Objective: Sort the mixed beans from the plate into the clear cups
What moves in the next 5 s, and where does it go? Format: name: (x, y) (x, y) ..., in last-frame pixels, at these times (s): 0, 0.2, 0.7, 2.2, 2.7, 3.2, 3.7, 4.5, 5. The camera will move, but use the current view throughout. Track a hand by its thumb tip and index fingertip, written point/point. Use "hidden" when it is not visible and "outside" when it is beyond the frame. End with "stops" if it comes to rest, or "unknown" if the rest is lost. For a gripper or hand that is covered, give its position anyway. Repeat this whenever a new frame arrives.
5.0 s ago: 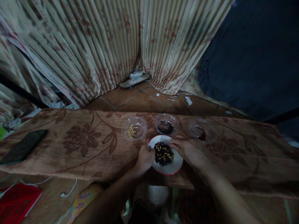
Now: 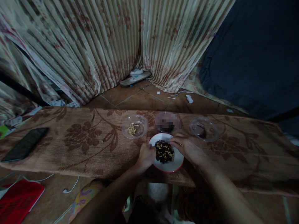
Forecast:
small metal fork: (171, 142) (171, 142) (172, 142) (173, 145) (172, 145) (173, 144) (162, 131) (177, 144) (175, 144)
right hand: (172, 143)/(168, 144) (172, 143)/(169, 144) (172, 142)/(170, 144) (175, 146)/(172, 150) (174, 146)/(171, 150) (174, 146)/(171, 149) (163, 132)/(159, 131) (177, 145)/(176, 147) (176, 145)/(175, 148)

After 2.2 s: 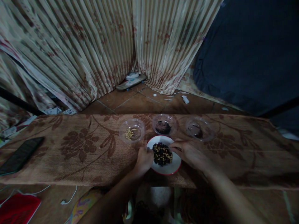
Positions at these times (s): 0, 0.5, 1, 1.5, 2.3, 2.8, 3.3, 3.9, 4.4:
small metal fork: (170, 147) (169, 147) (170, 147) (158, 134) (174, 146) (172, 146) stops
right hand: (171, 148)/(170, 152) (171, 149)/(168, 152) (171, 148)/(168, 151) (158, 135)/(155, 134) (174, 147)/(173, 149) (173, 147)/(172, 150) stops

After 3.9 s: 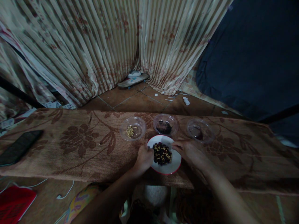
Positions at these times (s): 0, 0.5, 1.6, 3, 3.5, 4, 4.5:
small metal fork: (171, 146) (172, 146) (171, 146) (171, 146) (171, 146) (178, 132) (174, 144)
right hand: (172, 147)/(171, 150) (173, 147)/(170, 149) (173, 147)/(171, 150) (171, 147)/(170, 151) (172, 147)/(170, 150) (180, 133)/(177, 133) (176, 145)/(173, 146)

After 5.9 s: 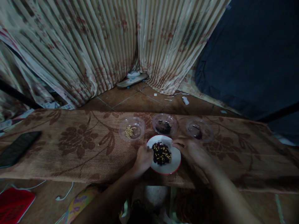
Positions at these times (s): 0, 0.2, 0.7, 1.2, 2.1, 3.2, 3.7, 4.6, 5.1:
small metal fork: (172, 144) (177, 135) (177, 134) (173, 145) stops
right hand: (173, 144)/(171, 146) (178, 136)/(175, 136) (179, 136)/(175, 135) (174, 148)/(171, 149) (171, 147)/(169, 150) (171, 147)/(170, 149) stops

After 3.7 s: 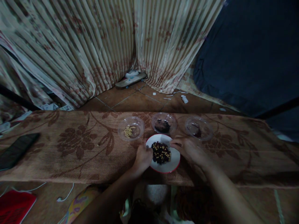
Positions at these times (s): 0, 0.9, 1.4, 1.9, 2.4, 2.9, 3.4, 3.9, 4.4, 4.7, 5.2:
small metal fork: (171, 144) (172, 144) (170, 143) (170, 144) (170, 144) (170, 144) (174, 141) (212, 130) (179, 142) (175, 144) (171, 143)
right hand: (170, 145)/(169, 147) (172, 144)/(170, 146) (171, 144)/(170, 146) (171, 145)/(171, 147) (171, 145)/(171, 147) (171, 145)/(172, 148) (175, 142)/(173, 144) (214, 130)/(214, 129) (181, 143)/(177, 144) (176, 144)/(174, 146) (172, 144)/(170, 147)

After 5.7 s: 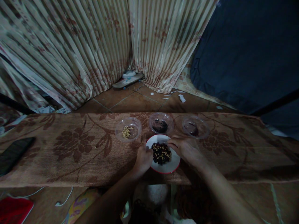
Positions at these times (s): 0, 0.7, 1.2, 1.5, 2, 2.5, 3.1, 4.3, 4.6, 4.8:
small metal fork: (168, 143) (168, 143) (169, 144) (172, 141) (209, 125) (177, 141) (174, 142) stops
right hand: (169, 144)/(167, 146) (169, 144)/(167, 146) (169, 144)/(168, 146) (173, 142)/(171, 144) (212, 127)/(211, 126) (180, 143)/(177, 143) (175, 143)/(173, 145) stops

